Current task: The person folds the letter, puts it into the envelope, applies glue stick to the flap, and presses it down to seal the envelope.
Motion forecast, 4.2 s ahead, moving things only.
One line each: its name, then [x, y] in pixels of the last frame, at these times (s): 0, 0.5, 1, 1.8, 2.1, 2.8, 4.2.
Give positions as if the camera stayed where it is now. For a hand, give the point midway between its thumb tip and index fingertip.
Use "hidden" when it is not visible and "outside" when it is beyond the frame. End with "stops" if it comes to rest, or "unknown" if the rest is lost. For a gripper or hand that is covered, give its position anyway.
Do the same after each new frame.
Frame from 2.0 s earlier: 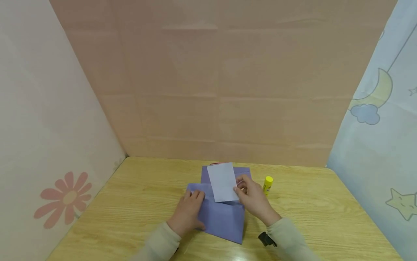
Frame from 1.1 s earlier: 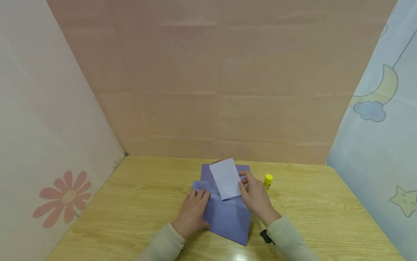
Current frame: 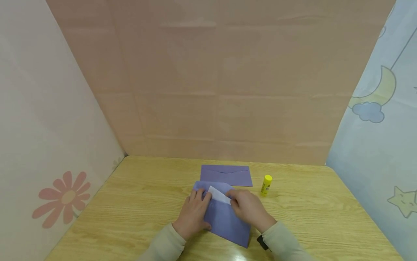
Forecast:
folded white letter: [220, 196] [225, 182] [229, 172] hidden hidden hidden hidden
purple envelope: [222, 215] [223, 200] [220, 185] [223, 188] [223, 188] [224, 194] [227, 210]
left hand: [213, 217] [208, 194] [209, 195] [210, 197] [211, 196] [212, 198] [209, 222]
right hand: [231, 202] [234, 195] [236, 187] [232, 191] [233, 190] [236, 190] [232, 205]

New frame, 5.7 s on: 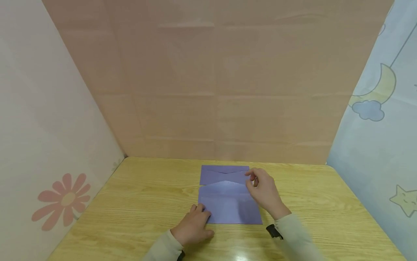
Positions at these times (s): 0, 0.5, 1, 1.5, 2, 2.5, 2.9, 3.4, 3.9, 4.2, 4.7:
yellow glue stick: [266, 187] [266, 187] [266, 187] [265, 184] [245, 188] [225, 202] [222, 202] [223, 202] [225, 200] [223, 201] [227, 196]
yellow glue stick cap: [268, 178] [268, 178] [268, 178] [267, 175] [242, 175] [218, 187] [215, 188] [217, 188] [215, 185] [206, 180] [184, 197]
left hand: [214, 230] [213, 226] [211, 218] [212, 213] [223, 199] [225, 191] [224, 192] [224, 191] [223, 189] [214, 184] [188, 202]
right hand: [250, 182] [272, 179] [272, 188] [269, 187] [247, 191] [224, 205] [222, 206] [223, 207] [224, 205] [226, 208] [226, 200]

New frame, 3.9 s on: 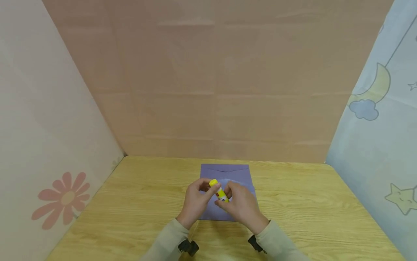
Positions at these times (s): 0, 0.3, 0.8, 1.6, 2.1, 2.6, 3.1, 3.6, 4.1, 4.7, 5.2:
yellow glue stick: [223, 198] [222, 199] [225, 195] [219, 187] [204, 188] [205, 188] [214, 190] [225, 192] [235, 193] [249, 191] [252, 190]
yellow glue stick cap: [214, 183] [205, 179] [183, 196] [182, 202] stops
left hand: [222, 187] [213, 183] [187, 201] [212, 226] [220, 232] [220, 229] stops
right hand: [223, 203] [225, 206] [225, 198] [219, 188] [204, 191] [205, 191] [214, 195] [226, 197] [237, 197] [251, 193] [255, 192]

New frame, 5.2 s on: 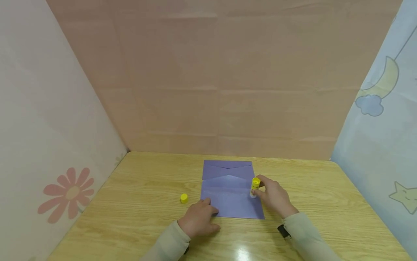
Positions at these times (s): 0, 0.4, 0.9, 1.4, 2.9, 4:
yellow glue stick: [255, 187] [261, 186] [255, 174] [245, 179] [228, 195] hidden
yellow glue stick cap: [184, 198] [184, 198] [184, 198] [185, 197] [212, 187] hidden
left hand: [222, 225] [221, 225] [221, 223] [191, 200] [215, 189] unknown
right hand: [257, 189] [264, 186] [259, 176] [252, 184] [230, 197] unknown

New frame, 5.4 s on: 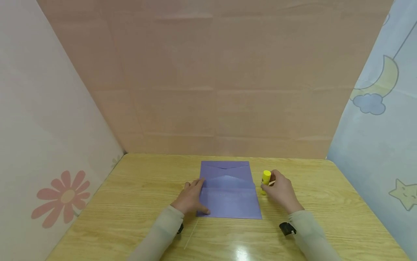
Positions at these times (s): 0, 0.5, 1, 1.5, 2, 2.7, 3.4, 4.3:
left hand: [210, 198] [211, 199] [211, 202] [212, 207] [227, 210] [216, 210] [221, 212] [212, 211]
right hand: [269, 184] [274, 184] [266, 197] [258, 201] [241, 206] [254, 205] [243, 209] [252, 205]

